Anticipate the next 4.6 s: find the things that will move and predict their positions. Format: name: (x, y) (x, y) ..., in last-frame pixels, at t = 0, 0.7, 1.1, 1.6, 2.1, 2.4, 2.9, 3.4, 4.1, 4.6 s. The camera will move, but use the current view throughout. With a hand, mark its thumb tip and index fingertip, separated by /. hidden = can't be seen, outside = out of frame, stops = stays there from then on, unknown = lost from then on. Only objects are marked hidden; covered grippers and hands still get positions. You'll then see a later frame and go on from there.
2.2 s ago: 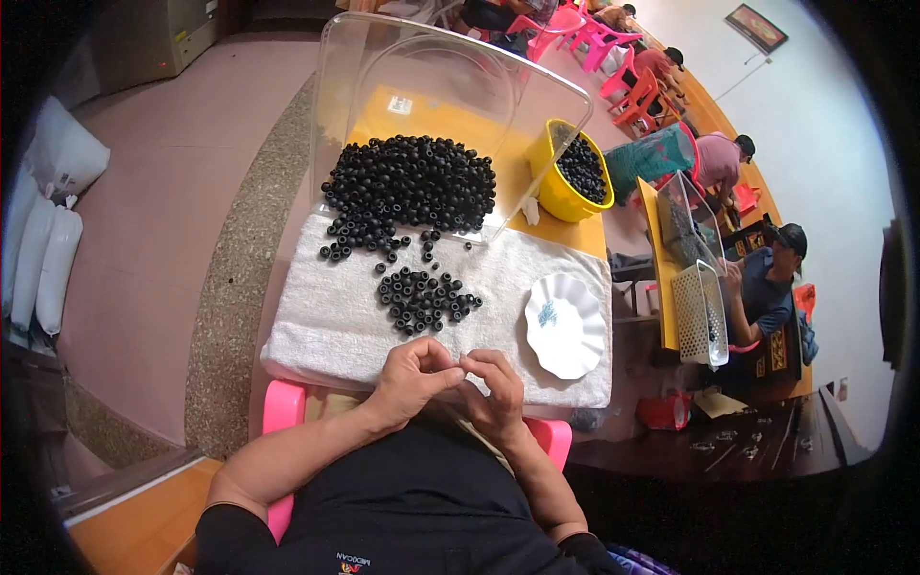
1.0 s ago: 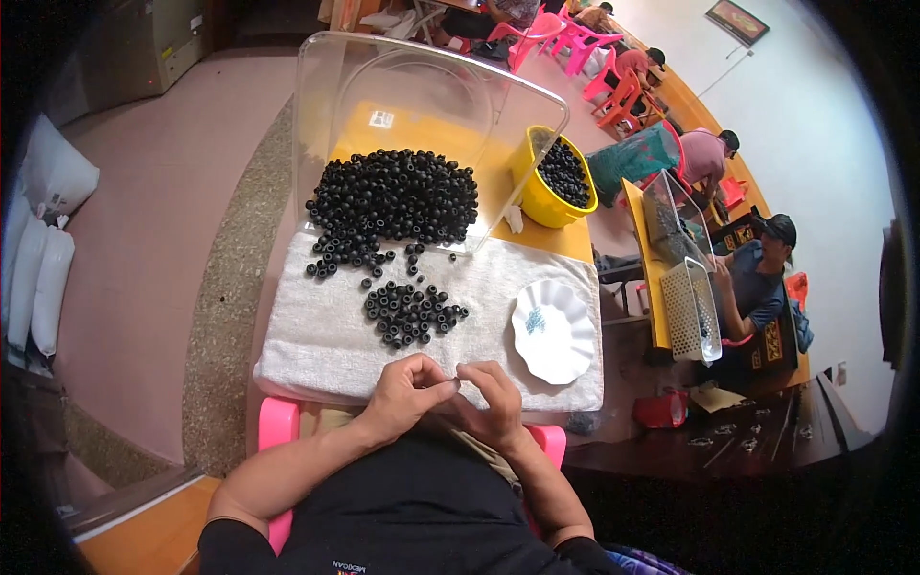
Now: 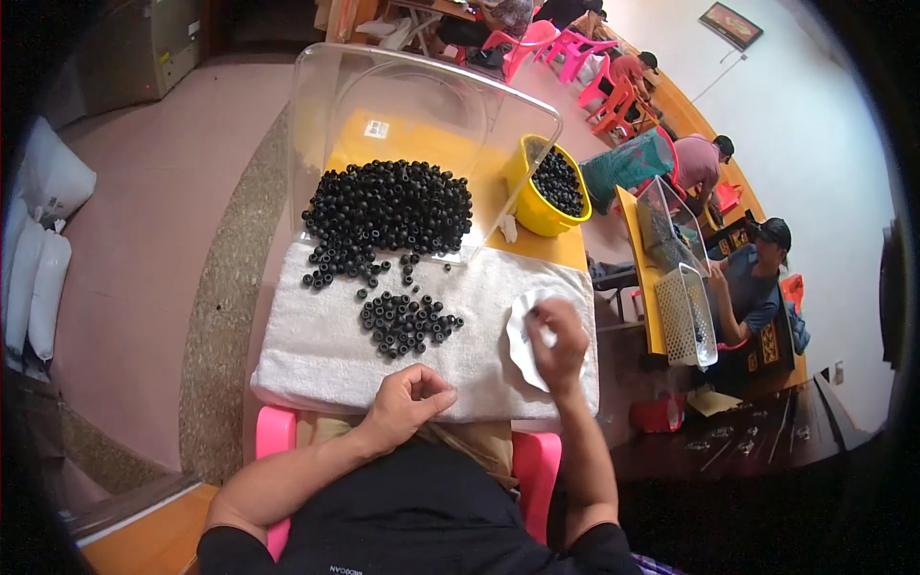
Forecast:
black bead: (407, 280) (407, 280) (407, 280) (408, 281) (432, 314) (443, 376) (437, 380) (446, 387) stops
left hand: (452, 398)/(446, 391) (453, 399)/(451, 393) (454, 401)/(452, 397) (458, 400)/(456, 396) (441, 376)/(438, 372) (442, 382)/(438, 379) (442, 387)/(436, 378) stops
right hand: (532, 319)/(537, 309) (502, 276)/(503, 268) (456, 278)/(452, 269) (418, 280)/(421, 273) (439, 325)/(439, 310) (452, 387)/(448, 367) (449, 395)/(446, 380) (450, 404)/(450, 385) (483, 386)/(486, 377) (544, 336)/(547, 327)

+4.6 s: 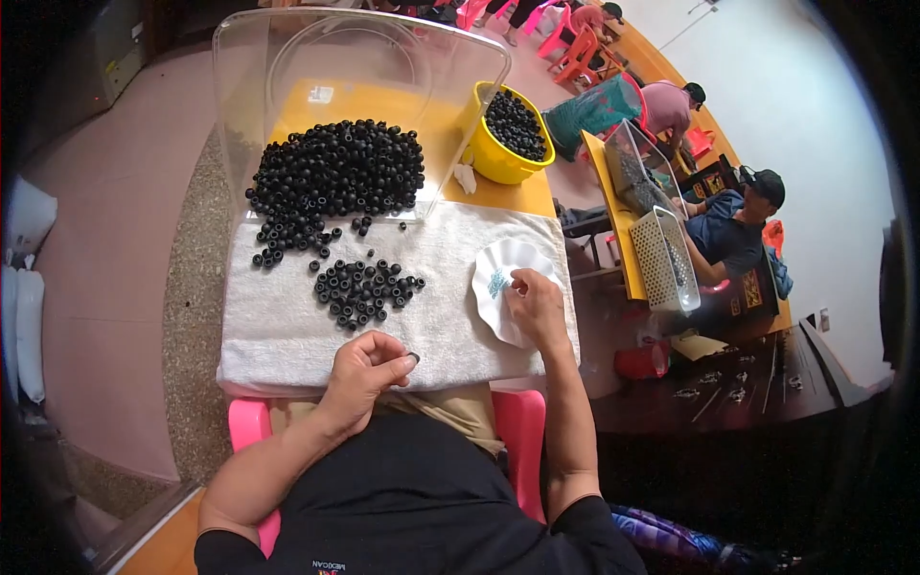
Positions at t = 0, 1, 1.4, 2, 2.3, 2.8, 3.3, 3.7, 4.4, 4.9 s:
left hand: (409, 361)/(401, 352) (410, 362)/(402, 355) (410, 363)/(403, 356) (410, 363)/(402, 356) (410, 362)/(402, 355) (410, 362)/(403, 357) (413, 364)/(414, 357) (419, 364)/(421, 357) (419, 364)/(417, 362) (421, 363)/(421, 365)
right hand: (513, 288)/(516, 278) (518, 309)/(515, 299) (515, 304)/(512, 296) (519, 300)/(517, 297) (523, 296)/(524, 291) (523, 297)/(520, 292) (519, 299)/(516, 294) (483, 337)/(479, 330) (430, 367)/(431, 356) (518, 306)/(518, 300)

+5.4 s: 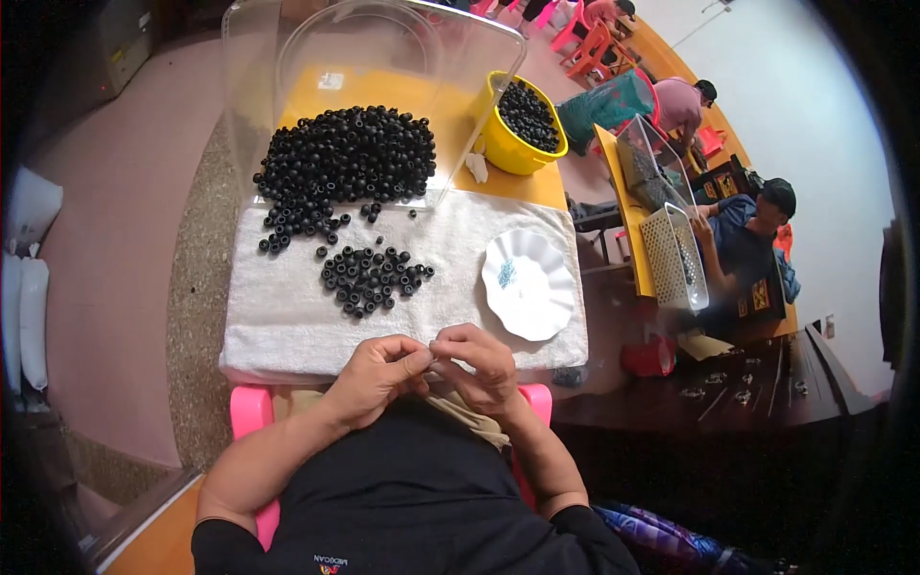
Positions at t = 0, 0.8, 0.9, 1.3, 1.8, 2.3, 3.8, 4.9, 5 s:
small dark cap: (413, 214) (413, 214) (413, 214) (413, 214) (413, 214) (413, 214) (419, 276) hidden hidden
left hand: (422, 354)/(432, 357) (423, 355)/(425, 351) (423, 357)/(426, 351) (426, 361)/(424, 353) (418, 352)/(413, 348) (420, 348)/(419, 343) (417, 346)/(417, 337) (422, 354)/(422, 345) (422, 354)/(422, 347)
right hand: (436, 366)/(435, 345) (437, 359)/(438, 353) (439, 357)/(437, 352) (440, 360)/(438, 356) (427, 368)/(422, 350) (442, 273)/(439, 262) (429, 281)/(426, 275) (432, 351)/(426, 342) (432, 351)/(427, 342)

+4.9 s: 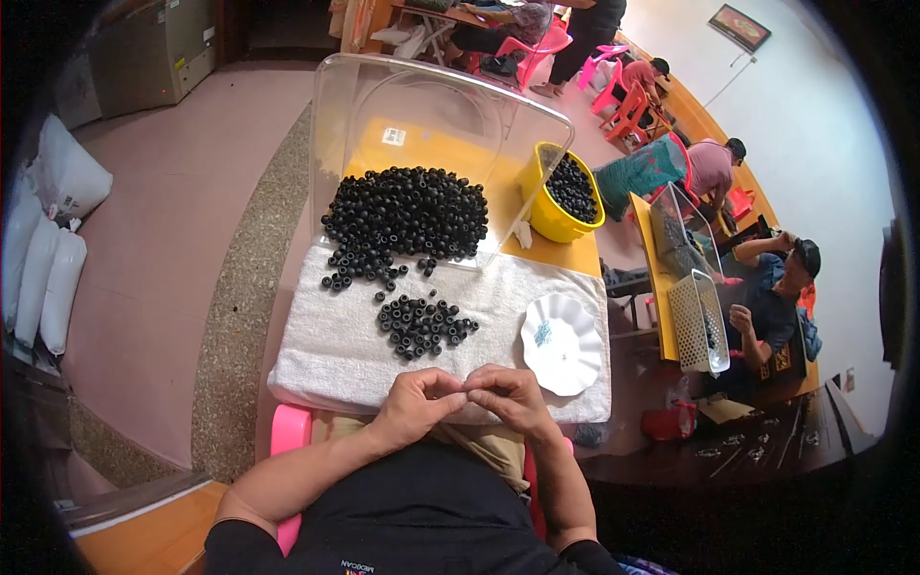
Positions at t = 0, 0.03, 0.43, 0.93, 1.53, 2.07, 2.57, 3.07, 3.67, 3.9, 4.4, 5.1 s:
black bead: hidden hidden hidden hidden (468, 397) (458, 383) (458, 384) (458, 385) (458, 391) (460, 391) (503, 361) (596, 194)
right hand: (471, 396)/(467, 388) (471, 396)/(467, 388) (473, 402)/(468, 395) (475, 406)/(473, 401) (475, 401)/(474, 396) (469, 390)/(465, 377) (458, 395)/(464, 372) (459, 396)/(465, 377) (459, 396)/(462, 374) (461, 398)/(465, 376) (495, 370)/(501, 355) (586, 197)/(595, 185)

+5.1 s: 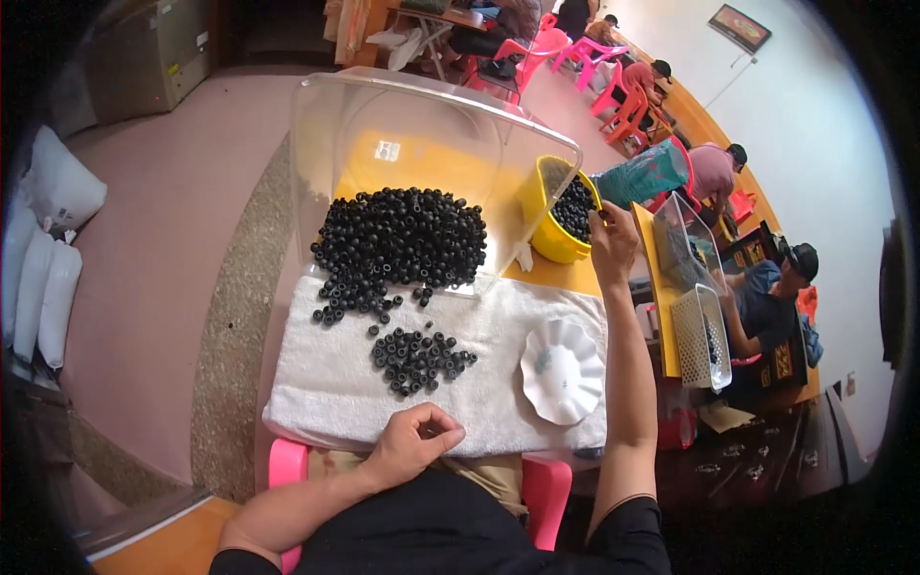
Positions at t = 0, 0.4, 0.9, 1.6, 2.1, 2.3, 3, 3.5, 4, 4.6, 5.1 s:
black bead: (423, 302) (423, 302) (423, 302) (421, 298) (427, 306) (432, 327) (457, 415) (455, 417) (455, 423) (465, 430) (466, 431)
left hand: (457, 434)/(451, 432) (457, 435)/(451, 432) (461, 432)/(455, 430) (464, 428)/(458, 428) (462, 426)/(456, 426) (460, 424)/(454, 424) (451, 414)/(449, 408) (451, 421)/(446, 411) (450, 424)/(447, 413) (456, 433)/(453, 423) (457, 432)/(454, 423)
right hand: (590, 216)/(600, 203) (585, 233)/(590, 225) (454, 325)/(452, 315) (432, 305)/(432, 293) (439, 312)/(435, 302) (447, 311)/(443, 299) (461, 423)/(459, 406) (468, 423)/(466, 412) (456, 431)/(462, 421) (573, 379)/(573, 371) (570, 377)/(567, 376)

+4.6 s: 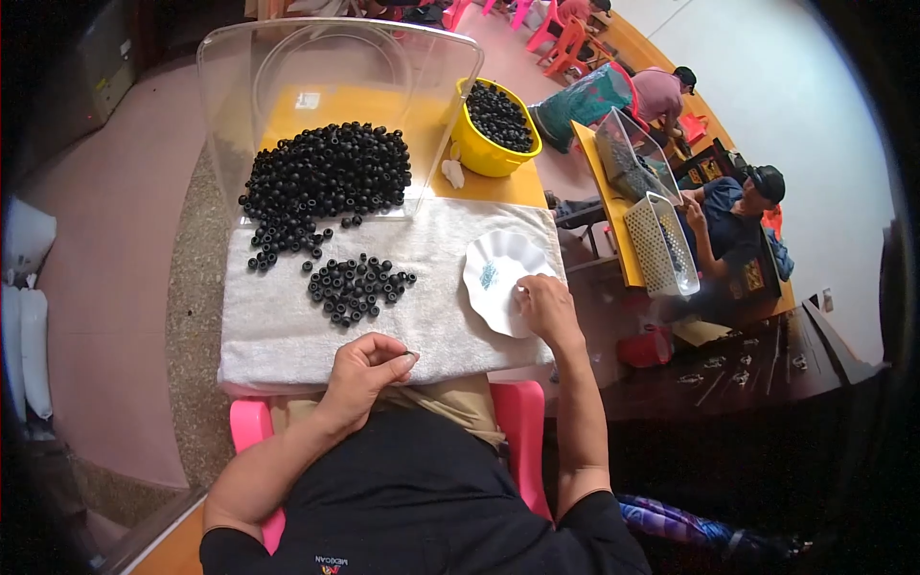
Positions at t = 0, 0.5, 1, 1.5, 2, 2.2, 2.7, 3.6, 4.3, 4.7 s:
small dark cap: (362, 256) (362, 256) (362, 256) (362, 256) (362, 256) (362, 256) (362, 256) (362, 256) (377, 268) (387, 276)
left hand: (407, 361)/(403, 352) (408, 360)/(403, 351) (407, 360)/(403, 351) (411, 360)/(410, 350) (416, 364)/(412, 353) (416, 365)/(410, 353) (411, 359)/(406, 348) (403, 348)/(402, 341) (408, 348)/(405, 340) (401, 341)/(397, 336)
right hand: (526, 292)/(525, 285) (523, 291)/(519, 291) (503, 307)/(499, 301) (426, 348)/(419, 347) (425, 357)/(422, 357) (423, 356)/(422, 359) (421, 347)/(416, 353) (417, 316)/(412, 304) (374, 253)/(369, 252) (397, 286)/(392, 278)

